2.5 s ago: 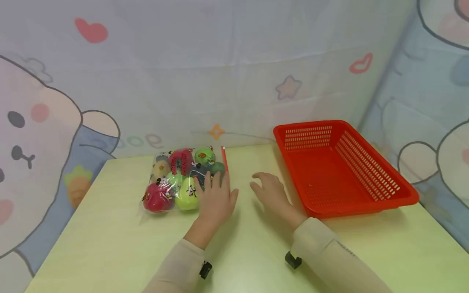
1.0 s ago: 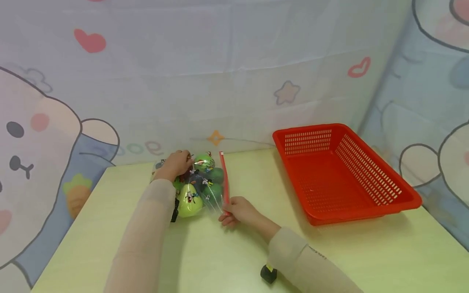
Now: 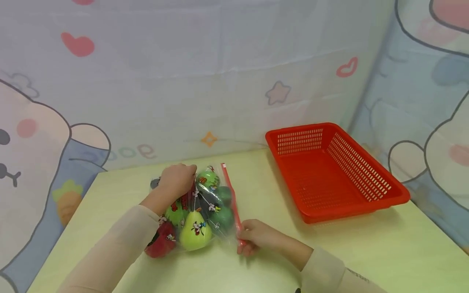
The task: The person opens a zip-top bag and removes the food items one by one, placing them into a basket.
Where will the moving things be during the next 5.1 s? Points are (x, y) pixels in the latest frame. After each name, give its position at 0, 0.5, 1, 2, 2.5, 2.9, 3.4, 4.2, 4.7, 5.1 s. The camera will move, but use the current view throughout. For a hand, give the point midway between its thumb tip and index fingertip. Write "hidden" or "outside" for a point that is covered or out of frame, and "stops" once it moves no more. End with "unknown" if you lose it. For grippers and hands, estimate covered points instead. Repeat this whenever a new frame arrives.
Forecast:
clear zip-top bag with red zipper: (192, 212) (196, 213) (196, 213) (198, 210) (199, 207) stops
left hand: (196, 175) (201, 168) (226, 163) stops
right hand: (236, 231) (244, 193) (231, 171) (227, 177) (228, 182) (231, 186) (237, 201) (240, 219) (244, 233) (236, 208)

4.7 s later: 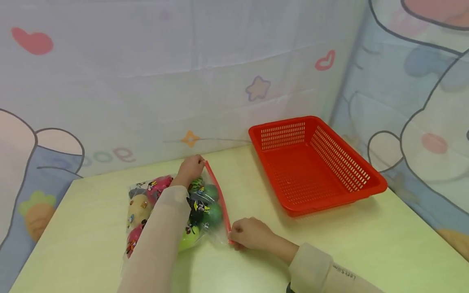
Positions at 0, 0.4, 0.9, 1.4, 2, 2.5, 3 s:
clear zip-top bag with red zipper: (185, 210) (185, 210) (177, 210) stops
dark green lime: (210, 194) (210, 194) (210, 194) (210, 194) (215, 192) (219, 190) (236, 191)
left hand: (205, 162) (207, 163) (217, 182) (211, 185) stops
right hand: (229, 233) (221, 209) (215, 202) (226, 195) (213, 187) (215, 186) (236, 180)

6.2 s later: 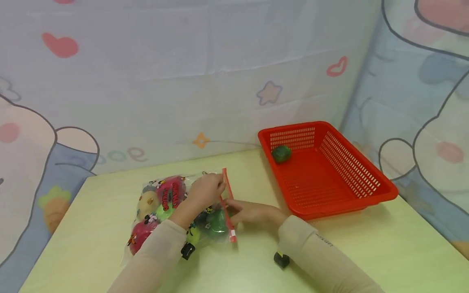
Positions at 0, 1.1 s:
green lime: (218, 221) (284, 135)
right hand: (221, 212) (279, 132)

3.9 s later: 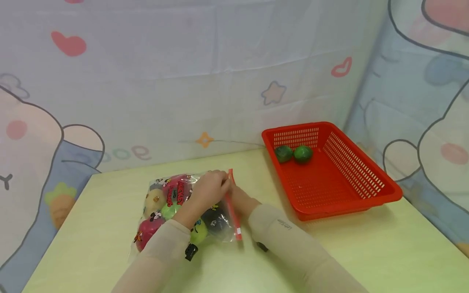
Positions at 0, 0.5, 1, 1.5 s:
bright green fruit with black speckles: hidden hidden (237, 196) (267, 168)
right hand: (220, 183) (221, 188) (232, 197) (264, 166)

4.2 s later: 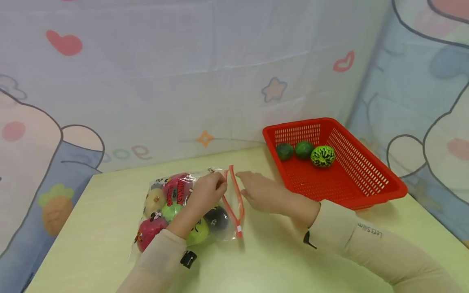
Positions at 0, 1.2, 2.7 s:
dark avocado: (216, 220) hidden (295, 143)

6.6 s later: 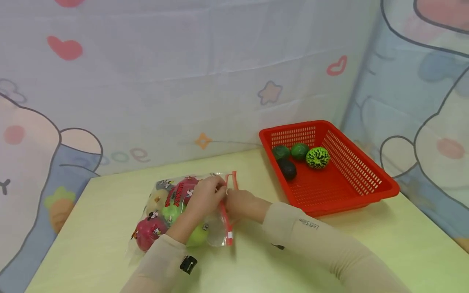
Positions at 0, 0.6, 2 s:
orange carrot with green leaves: hidden (259, 188) (304, 177)
right hand: (227, 204) (261, 186) (290, 162)

